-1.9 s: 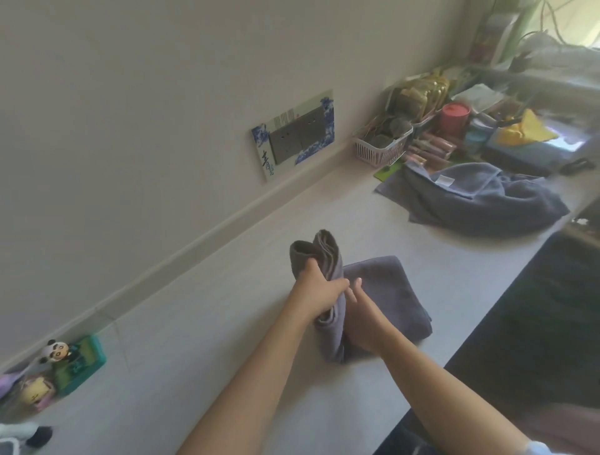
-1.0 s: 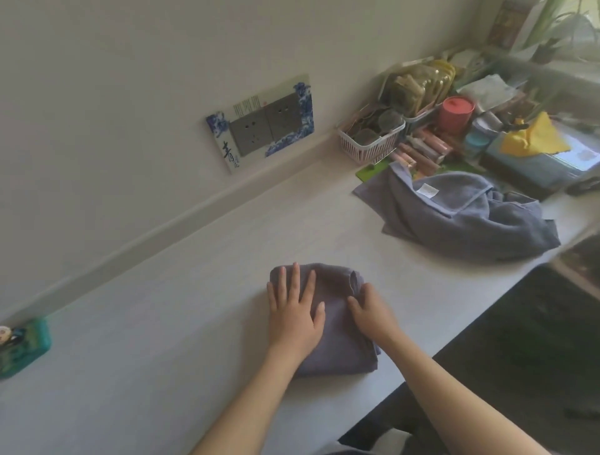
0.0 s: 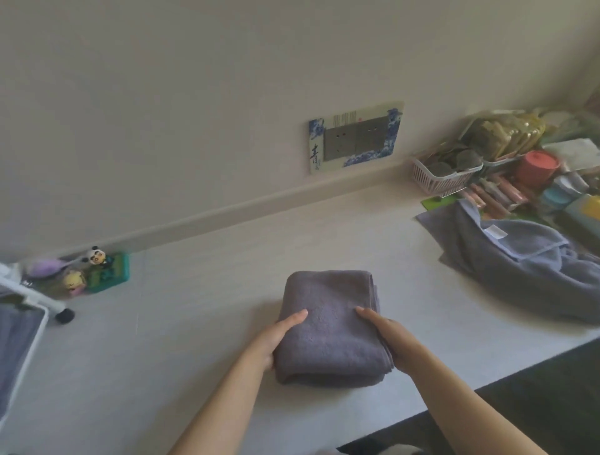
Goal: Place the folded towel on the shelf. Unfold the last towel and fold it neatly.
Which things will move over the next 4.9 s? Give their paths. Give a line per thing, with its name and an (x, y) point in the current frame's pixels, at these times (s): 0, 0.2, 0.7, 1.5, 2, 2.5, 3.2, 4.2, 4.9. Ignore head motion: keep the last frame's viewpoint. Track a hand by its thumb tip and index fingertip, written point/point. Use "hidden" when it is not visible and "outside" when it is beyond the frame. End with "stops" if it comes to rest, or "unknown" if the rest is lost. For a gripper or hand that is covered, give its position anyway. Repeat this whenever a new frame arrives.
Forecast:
gray-purple towel: (332, 326) (279, 320) (40, 306) outside outside outside outside stops
gray-purple towel with white tag: (525, 265) (525, 265) (525, 265) (525, 265) (525, 265) (525, 265) (525, 265) (525, 265) (534, 245)
left hand: (312, 314)/(311, 323) (255, 313)/(262, 317) (20, 302)/(37, 308) outside outside outside (74, 240)/(78, 220) (469, 226)/(473, 228) (446, 218)/(446, 217)
right hand: (354, 311)/(351, 325) (304, 300)/(301, 310) (112, 267)/(111, 260) outside outside outside (130, 220)/(125, 210) (523, 246)/(535, 239) (530, 227)/(529, 222)

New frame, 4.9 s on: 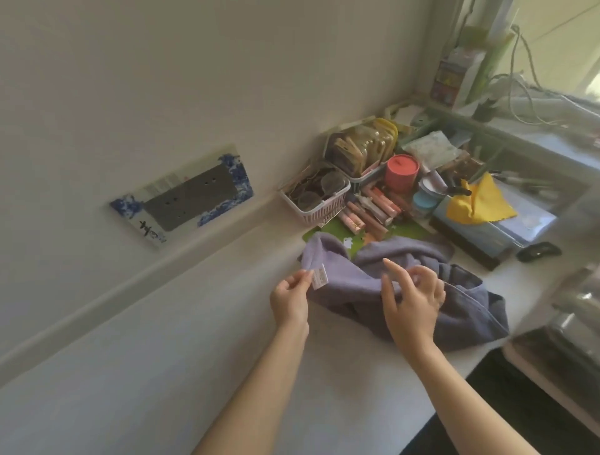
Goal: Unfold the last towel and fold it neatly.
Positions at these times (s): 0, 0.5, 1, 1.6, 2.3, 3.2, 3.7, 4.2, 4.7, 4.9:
gray-purple towel with white tag: (398, 286) (283, 385) outside outside outside outside outside outside outside outside
left hand: (311, 274)/(308, 274) (114, 448)/(114, 443) outside outside outside outside outside (180, 447)/(184, 426) (132, 422)/(136, 430) (72, 422)/(72, 440)
right hand: (386, 274)/(387, 262) (230, 391)/(235, 367) outside outside/(95, 453) outside outside outside (187, 440)/(194, 424) (198, 402)/(204, 384) (219, 377)/(218, 364)

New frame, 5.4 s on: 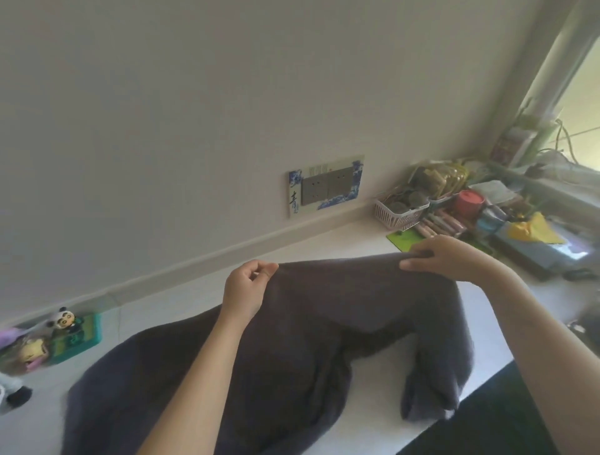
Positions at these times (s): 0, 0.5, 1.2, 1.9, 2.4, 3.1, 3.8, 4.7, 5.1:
gray-purple towel with white tag: (277, 352) (315, 317) (313, 339) (323, 342) (290, 378) (257, 394) (313, 335) (389, 315) (402, 289)
left hand: (273, 261)/(275, 269) (289, 237)/(289, 242) (337, 317)/(316, 302) (318, 348)/(293, 347) (256, 396)/(235, 394) (299, 372)/(278, 348) (403, 296)/(391, 291) (456, 270)/(445, 272) (412, 196)/(409, 196)
right hand: (397, 266)/(417, 272) (378, 214)/(379, 211) (397, 287)/(388, 272) (380, 319)/(380, 322) (341, 381)/(333, 348) (419, 352)/(442, 347) (440, 300)/(434, 293) (451, 284)/(450, 285) (447, 279)/(440, 298)

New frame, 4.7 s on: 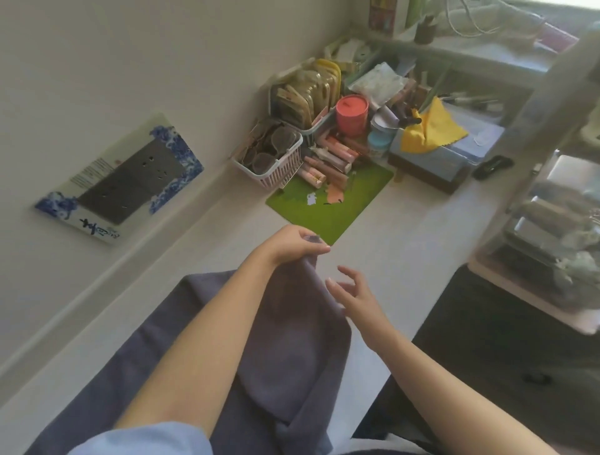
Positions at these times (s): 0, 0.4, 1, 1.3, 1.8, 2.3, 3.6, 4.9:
gray-purple towel with white tag: (253, 361) (241, 345) (358, 240) (345, 242) (183, 427) outside outside outside
left hand: (332, 248)/(324, 250) (230, 173)/(233, 171) (289, 68)/(291, 78) (278, 73)/(283, 83) (86, 267)/(116, 279) outside outside outside
right hand: (324, 280)/(333, 268) (296, 307)/(310, 312) (455, 99)/(465, 115) (419, 116)/(428, 132) (206, 298)/(226, 322) outside outside outside

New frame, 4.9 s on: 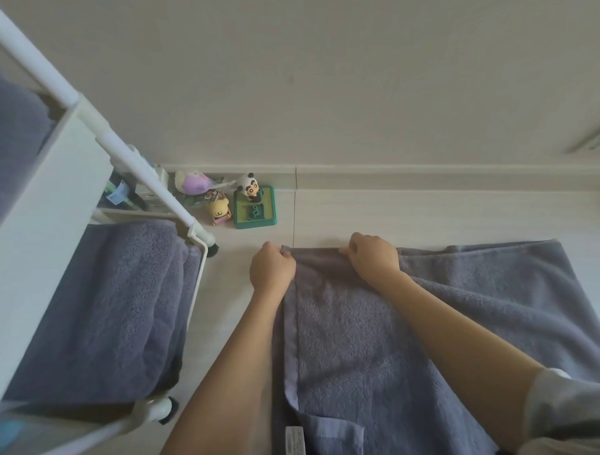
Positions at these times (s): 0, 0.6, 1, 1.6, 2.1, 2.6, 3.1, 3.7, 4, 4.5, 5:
gray-purple towel with white tag: (417, 352) (421, 351) (426, 351) (446, 358) (446, 348) (450, 346) (472, 353) (473, 368) (472, 371) (473, 384) (474, 384)
left hand: (282, 249)/(277, 254) (313, 259)/(314, 253) (355, 262)/(313, 250) (400, 265)/(369, 253) (418, 260)/(373, 247) (441, 271)/(394, 246) (370, 358)/(331, 341) (300, 382)/(302, 393) (311, 400)/(299, 408) (307, 422)/(291, 439) (305, 421)/(297, 414)
right hand: (342, 242)/(355, 248) (345, 252)/(355, 250) (425, 273)/(440, 267) (483, 267)/(475, 252) (510, 243)/(530, 245) (517, 280)/(495, 254) (512, 338)/(493, 322) (459, 372)/(456, 340) (452, 374)/(454, 340) outside/(322, 429) outside/(322, 438)

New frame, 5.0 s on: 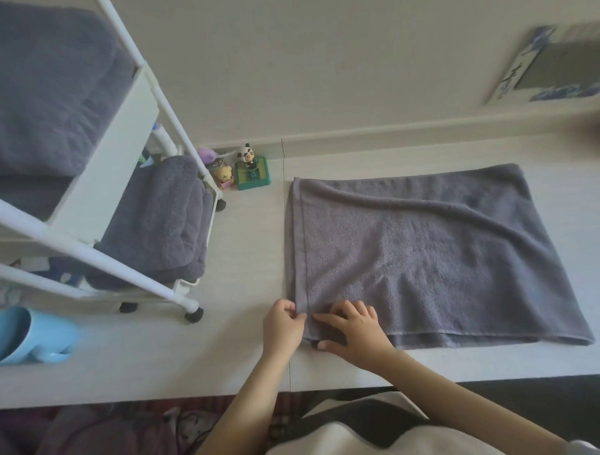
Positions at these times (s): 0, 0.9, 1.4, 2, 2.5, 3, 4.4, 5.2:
gray-purple towel with white tag: (422, 258) (411, 245) (408, 245) (411, 248) (423, 247) (428, 247) (426, 256) (426, 256)
left hand: (302, 312)/(296, 308) (294, 282)/(291, 286) (292, 289)/(292, 300) (290, 285)/(279, 294) (292, 294)/(287, 298) (298, 292)/(294, 308) (378, 313)/(359, 294) (368, 267)/(354, 248)
right hand: (316, 341)/(316, 320) (405, 302)/(419, 280) (453, 296)/(449, 303) (558, 299)/(543, 292) (573, 303)/(567, 294) (586, 315)/(564, 318) (457, 305)/(457, 281) (393, 276)/(392, 276)

